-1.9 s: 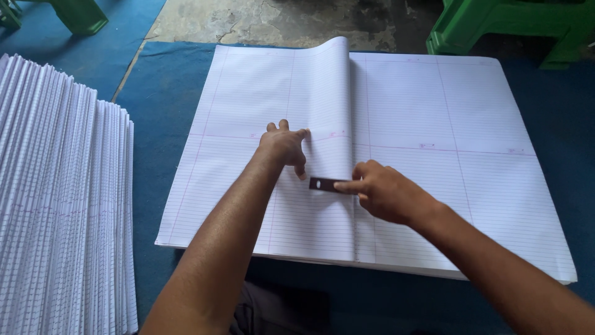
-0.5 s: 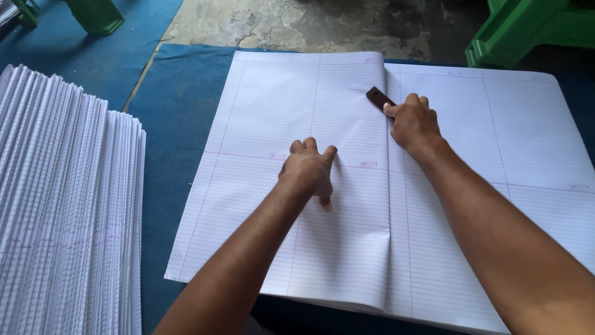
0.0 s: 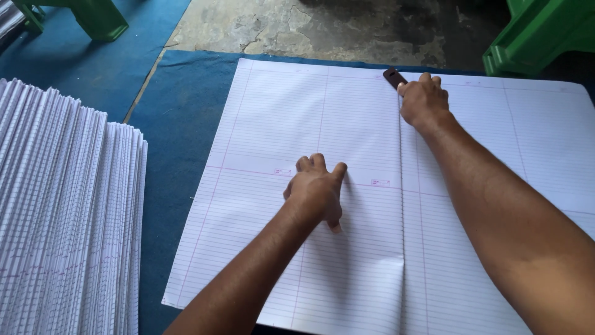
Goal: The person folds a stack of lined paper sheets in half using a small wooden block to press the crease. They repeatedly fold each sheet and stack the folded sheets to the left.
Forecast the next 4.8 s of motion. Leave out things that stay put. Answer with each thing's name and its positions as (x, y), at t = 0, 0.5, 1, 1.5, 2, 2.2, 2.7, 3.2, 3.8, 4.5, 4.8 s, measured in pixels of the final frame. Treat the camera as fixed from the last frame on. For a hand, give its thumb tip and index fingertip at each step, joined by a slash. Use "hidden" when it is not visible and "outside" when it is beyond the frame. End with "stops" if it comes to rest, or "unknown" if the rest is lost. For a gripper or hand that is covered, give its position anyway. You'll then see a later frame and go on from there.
dark wooden block: (397, 82) (395, 80) (398, 133) (407, 215) (413, 323) outside outside outside (548, 258) (555, 283) (555, 283)
folded bunch of lined sheets: (307, 177) (307, 174) (305, 182) (303, 191) (303, 199) (304, 199) (305, 199) (304, 193) (301, 192) (301, 195) (307, 194)
left hand: (338, 232)/(339, 169) (336, 232)/(340, 170) (340, 239)/(342, 172) (339, 245)/(343, 175) (339, 247)/(341, 178) (339, 248)/(342, 179) (343, 245)/(341, 180) (343, 245)/(339, 181) (342, 246)/(336, 183) (340, 247)/(325, 191) (314, 209)/(300, 181)
right hand: (404, 100)/(400, 89) (410, 98)/(398, 80) (409, 144)/(402, 129) (425, 216)/(405, 197) (443, 299)/(411, 280) (450, 329)/(415, 308) outside (494, 334)/(454, 301) (542, 263)/(531, 248) (398, 207)/(405, 215) (412, 197)/(410, 210)

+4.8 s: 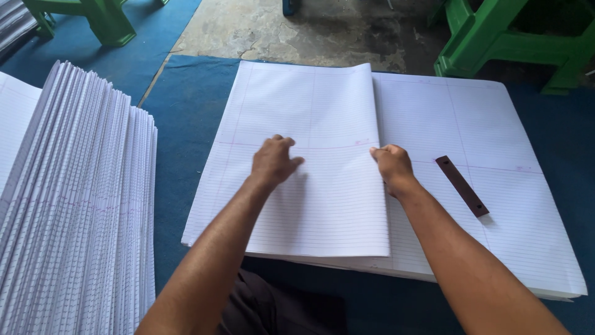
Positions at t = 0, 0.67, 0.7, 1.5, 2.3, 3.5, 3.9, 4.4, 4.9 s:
folded bunch of lined sheets: (297, 151) (363, 157) (364, 157) (345, 157) (335, 158) (330, 157) stops
left hand: (302, 162)/(292, 144) (279, 160)/(278, 161) (281, 160)/(280, 161) (289, 158)/(289, 153) (295, 159)/(289, 153) (291, 158)/(290, 154) stops
right hand: (373, 149)/(372, 159) (434, 147)/(435, 158) (435, 147)/(437, 158) (377, 161)/(379, 144) (334, 166)/(358, 138) (318, 174)/(343, 143) (317, 174)/(343, 145) (320, 172)/(344, 144) (316, 176)/(342, 146)

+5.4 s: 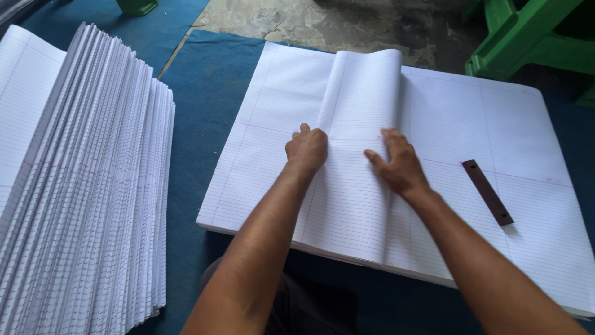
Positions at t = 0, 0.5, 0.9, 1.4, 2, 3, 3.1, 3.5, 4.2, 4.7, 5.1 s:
dark wooden block: (487, 193) (484, 188) (473, 177) (384, 182) (387, 184) (400, 81) (399, 74) (399, 59) (390, 93) (383, 154) (373, 210)
left hand: (316, 145)/(321, 150) (332, 162)/(332, 154) (339, 170)/(336, 156) (341, 171)/(334, 149) (339, 171)/(340, 126) (340, 167)/(337, 123) (339, 166)/(337, 122) (338, 165)/(338, 121) (338, 167)/(337, 123) (341, 169)/(337, 131) (338, 171)/(336, 136)
right hand: (367, 155)/(386, 131) (478, 204)/(496, 176) (484, 203)/(477, 172) (411, 191)/(382, 183) (412, 194)/(381, 190) (406, 103)/(399, 91) (406, 97)/(400, 85) (410, 83)/(403, 67) (404, 120)/(394, 101) (405, 172)/(384, 161) (401, 222)/(374, 214)

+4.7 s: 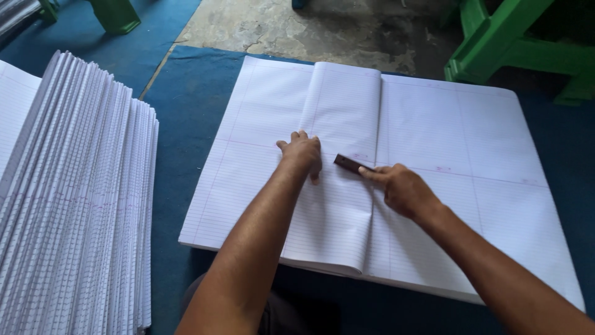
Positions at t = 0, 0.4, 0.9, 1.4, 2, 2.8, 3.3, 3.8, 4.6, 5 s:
dark wooden block: (356, 167) (348, 223) (341, 263) (384, 257) (588, 223) (577, 272) (577, 272) hidden hidden hidden
folded bunch of lined sheets: (337, 158) (336, 160) (335, 163) (336, 165) (341, 167) (335, 160) (334, 156) (315, 164) (252, 170) (67, 168)
left hand: (319, 181)/(315, 143) (317, 183)/(315, 148) (314, 174)/(320, 164) (332, 187)/(332, 184) (385, 203)/(372, 175) (366, 178)/(365, 168) (350, 136)/(353, 127) (296, 142)/(296, 106) (218, 141)/(213, 131) (40, 129)/(32, 121)
right hand: (381, 183)/(361, 172) (378, 233)/(351, 225) (382, 279)/(349, 265) (417, 271)/(391, 248) (587, 243)/(589, 223) (586, 246)/outside (423, 169)/(437, 155) (338, 164)/(348, 168) (273, 160)/(281, 151) (85, 173)/(122, 133)

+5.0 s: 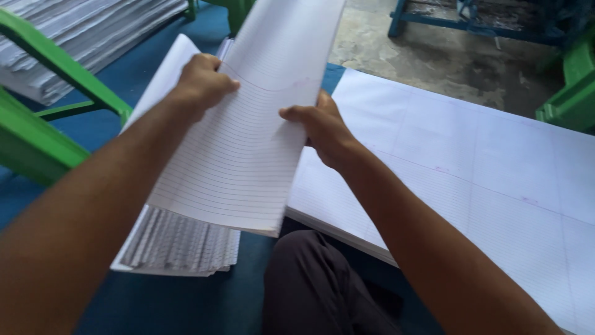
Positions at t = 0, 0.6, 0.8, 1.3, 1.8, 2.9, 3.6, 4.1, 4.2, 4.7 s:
folded bunch of lined sheets: (260, 107) (136, 139) (138, 144) (147, 149) (150, 146) (154, 144) hidden hidden hidden hidden
left hand: (238, 82)/(229, 77) (125, 118)/(112, 111) (129, 128)/(111, 115) (141, 135)/(126, 122) (139, 136)/(126, 119) (392, 180)/(391, 166) (499, 250)/(508, 245) outside outside outside
right hand: (282, 109)/(293, 94) (141, 159)/(169, 135) (137, 169)/(165, 151) (146, 174)/(179, 155) (152, 175)/(194, 144) (421, 178)/(435, 161) outside outside outside outside

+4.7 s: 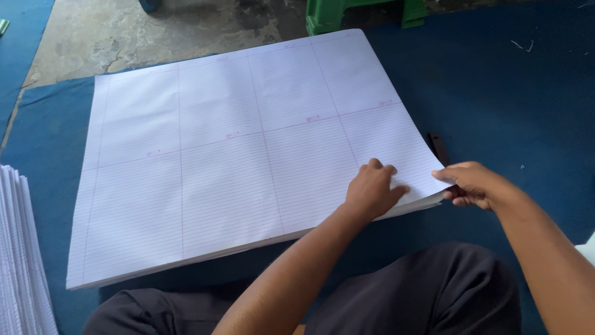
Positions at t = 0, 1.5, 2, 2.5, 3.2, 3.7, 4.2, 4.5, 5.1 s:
left hand: (406, 191)/(391, 172) (346, 84)/(344, 92) (377, 81)/(353, 88) (379, 85)/(354, 87) (378, 87)/(374, 86) (385, 89)/(374, 88) (380, 93)/(371, 87) (377, 94)/(375, 81) (383, 92)/(380, 94)
right hand: (435, 174)/(437, 182) (431, 193)/(445, 197) (427, 193)/(443, 198) stops

